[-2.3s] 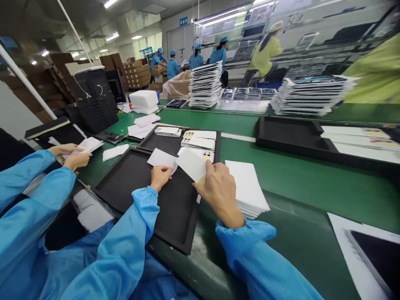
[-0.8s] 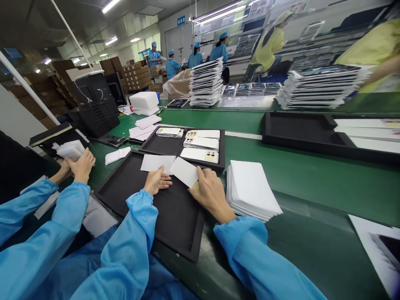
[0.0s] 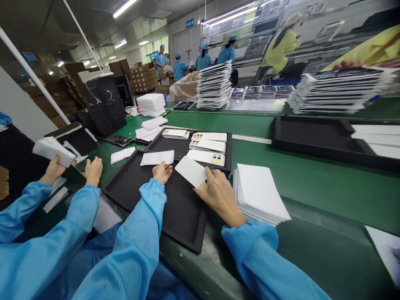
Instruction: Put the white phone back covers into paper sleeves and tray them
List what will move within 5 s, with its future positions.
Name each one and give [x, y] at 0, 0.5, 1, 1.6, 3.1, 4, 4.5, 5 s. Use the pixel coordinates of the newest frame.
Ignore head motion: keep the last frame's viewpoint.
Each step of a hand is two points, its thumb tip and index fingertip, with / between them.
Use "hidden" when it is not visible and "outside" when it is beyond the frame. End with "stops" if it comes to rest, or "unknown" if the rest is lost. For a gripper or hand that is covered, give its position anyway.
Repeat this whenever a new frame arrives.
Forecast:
white phone back cover: [193, 172] [204, 163] [195, 168] [190, 171] [185, 165] hidden hidden hidden
white paper sleeve: [157, 158] [162, 148] [170, 149] [175, 161] [174, 162] hidden hidden [130, 176]
left hand: [165, 161]/[167, 163] [174, 156]/[172, 161] [174, 156]/[172, 163] [178, 158]/[186, 158] [183, 164]/[188, 160] unknown
right hand: [198, 187]/[204, 169] [204, 177]/[218, 159] [198, 182]/[204, 161] [189, 184]/[201, 160] [195, 170]/[193, 173] [177, 182]/[180, 172] [181, 185]/[182, 177] [191, 182]/[190, 176]

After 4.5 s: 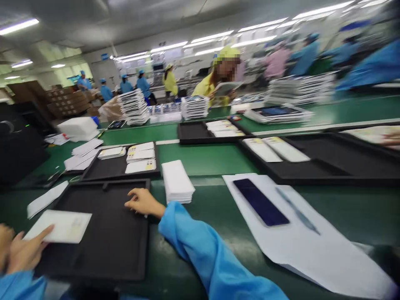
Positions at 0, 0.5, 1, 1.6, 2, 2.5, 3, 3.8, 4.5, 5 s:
white paper sleeve: [177, 178] [177, 178] [177, 178] [176, 180] [178, 179] [162, 178] [110, 181] [102, 183] [99, 184] [96, 178]
white phone back cover: hidden hidden hidden [141, 169] [141, 169] [141, 169] [141, 169] [134, 168] [140, 182] [142, 169]
right hand: [125, 206]/[126, 198] [131, 199]/[130, 194] [169, 176]/[179, 171] [176, 178]/[186, 174] [183, 177]/[189, 170] [164, 174]/[171, 174] [148, 171]/[151, 170] [136, 160]/[139, 156] [147, 196]/[152, 176] [150, 189]/[155, 166]

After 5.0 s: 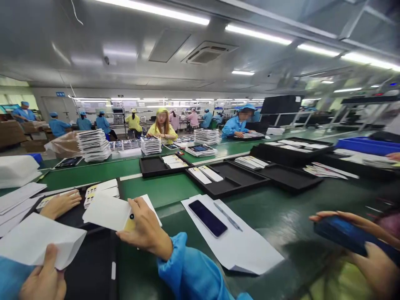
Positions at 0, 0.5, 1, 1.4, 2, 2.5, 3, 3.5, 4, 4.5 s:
white paper sleeve: [41, 242] [38, 240] [26, 251] [23, 253] [82, 237] [60, 254] [62, 253] [73, 244] [70, 243] [80, 238]
white phone back cover: [110, 213] [117, 203] [96, 243] [94, 248] [103, 245] [81, 259] [79, 255] [83, 247] hidden hidden
left hand: [60, 245]/[55, 249] [59, 242]/[58, 248] [32, 256]/[43, 250] [33, 254]/[44, 248] [96, 240]/[93, 234] [59, 246]/[75, 230] [61, 245]/[77, 230] [79, 246]/[89, 227] [86, 246]/[84, 233] [87, 239]/[90, 230]
right hand: [120, 236]/[124, 207] [125, 226]/[131, 196] [106, 258]/[112, 227] [103, 264]/[110, 239] [105, 261]/[110, 233] [80, 296]/[93, 248] [89, 277]/[96, 245] [93, 257]/[101, 232] [99, 237]/[106, 224] [103, 241]/[109, 240]

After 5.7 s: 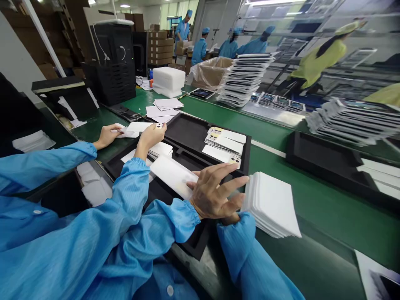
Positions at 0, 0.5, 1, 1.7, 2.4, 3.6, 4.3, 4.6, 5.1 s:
white paper sleeve: [174, 176] [152, 166] [148, 168] stops
white phone back cover: [221, 155] [221, 155] [221, 155] [216, 153] [327, 173] [389, 189] [243, 177] [236, 178] [237, 178]
white paper sleeve: [276, 203] [276, 203] [276, 203] [276, 203] [276, 203] [231, 145] [195, 155] [200, 157] [194, 157]
right hand: [217, 183]/[235, 163] [193, 172]/[205, 154] [209, 153]/[206, 154] [224, 158]/[226, 151] [317, 191]/[362, 177] [378, 204]/outside [249, 195]/[258, 184] [244, 197]/[250, 187] [244, 197]/[248, 188]

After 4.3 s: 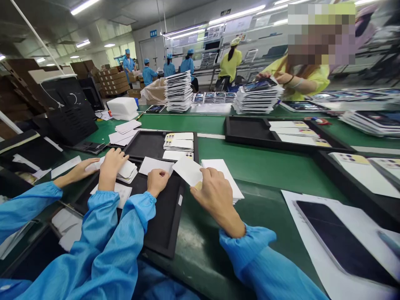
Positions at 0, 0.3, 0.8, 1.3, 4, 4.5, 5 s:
white phone back cover: [189, 172] [182, 173] [184, 174] [183, 177] [175, 168] [165, 174] [162, 175]
white paper sleeve: [156, 167] [156, 167] [156, 168] [156, 165] [157, 158] [151, 166] [154, 170]
left hand: [168, 174]/[170, 177] [137, 147]/[140, 149] [169, 176]/[171, 177] [167, 175]/[170, 177] [166, 165]/[169, 164] [95, 161]/[93, 157] [92, 165]/[90, 158]
right hand: [196, 185]/[200, 174] [195, 188]/[196, 178] [195, 187]/[195, 179] [193, 190]/[192, 183] [180, 186]/[187, 165] [172, 193]/[178, 169] [174, 189]/[183, 165]

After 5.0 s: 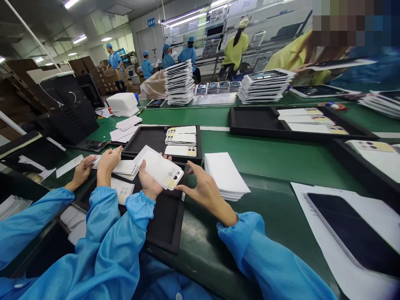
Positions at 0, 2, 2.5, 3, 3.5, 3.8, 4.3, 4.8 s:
white paper sleeve: [156, 166] [124, 190] stops
white phone back cover: [181, 151] [181, 151] [181, 151] [181, 151] [179, 153] [179, 150] [197, 138] [250, 166]
left hand: [94, 163]/[91, 157] [122, 153]/[124, 159] [163, 177]/[146, 160] [175, 174]/[177, 168] [174, 174]/[177, 169] [173, 173]/[176, 168] [173, 172]/[176, 167] [198, 180]/[198, 179]
right hand: [176, 185]/[185, 160] [131, 203]/[130, 187] unknown

